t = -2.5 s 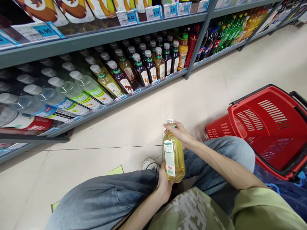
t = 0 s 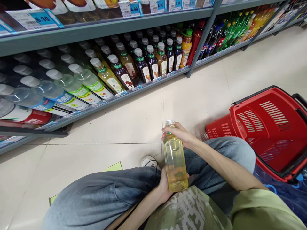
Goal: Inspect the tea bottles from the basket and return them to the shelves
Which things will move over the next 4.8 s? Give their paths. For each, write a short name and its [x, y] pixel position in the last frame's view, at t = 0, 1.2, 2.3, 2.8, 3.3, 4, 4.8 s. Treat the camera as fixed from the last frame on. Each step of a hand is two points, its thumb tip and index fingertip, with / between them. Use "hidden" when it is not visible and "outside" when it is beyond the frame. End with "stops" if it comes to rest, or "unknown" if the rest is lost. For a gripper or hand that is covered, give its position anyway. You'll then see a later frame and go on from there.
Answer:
yellow tea bottle with white cap: [175, 159] [175, 156] [176, 162] [175, 161] [174, 150] [170, 149] [175, 154]
left hand: [174, 165]/[184, 169] [169, 162]/[180, 164] [174, 166]/[181, 168] [172, 165]/[181, 168] [165, 160]/[170, 160] [162, 160]/[169, 160] [175, 165]/[184, 169]
right hand: [162, 131]/[165, 130] [163, 129]/[169, 127] [161, 135]/[167, 134] [161, 135]/[166, 133] [167, 123]/[172, 123] [165, 123]/[170, 122] [164, 128]/[168, 126]

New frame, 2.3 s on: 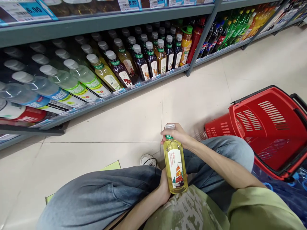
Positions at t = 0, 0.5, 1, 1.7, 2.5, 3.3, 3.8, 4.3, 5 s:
yellow tea bottle with white cap: [175, 161] [174, 160] [173, 149] [169, 148] [173, 153] [176, 148] [173, 130] [172, 129] [173, 139]
left hand: [173, 165]/[180, 167] [171, 164]/[180, 167] [164, 159]/[169, 159] [160, 159]/[167, 159] [173, 164]/[183, 168] [170, 158]/[188, 167] [164, 150]/[164, 141] [168, 153]/[158, 138] [166, 160]/[176, 164]
right hand: [160, 134]/[166, 133] [160, 134]/[165, 132] [166, 122]/[171, 122] [164, 122]/[170, 121] [163, 127]/[167, 125] [163, 125]/[167, 122] [172, 112]/[173, 111] [178, 103]/[179, 107] [176, 108]/[176, 109]

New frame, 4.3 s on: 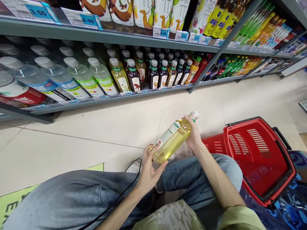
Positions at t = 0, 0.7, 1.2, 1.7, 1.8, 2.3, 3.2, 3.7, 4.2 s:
yellow tea bottle with white cap: [175, 138] [173, 147] [175, 151] [174, 150] [173, 149] [173, 147] [169, 149] [163, 150] [170, 149]
left hand: [166, 161]/[159, 145] [163, 167]/[173, 172] [177, 180]/[183, 184] [170, 173]/[179, 180] [167, 170]/[177, 177] [165, 168]/[164, 168] [153, 156]/[163, 161] [145, 157]/[155, 159] [147, 159]/[161, 160]
right hand: [185, 116]/[184, 120] [181, 120]/[181, 121] [178, 122]/[176, 121] [178, 121]/[178, 122] [178, 121]/[179, 122] [183, 120]/[183, 120] [177, 125]/[177, 123] [168, 136]/[171, 134] [174, 131]/[178, 131]

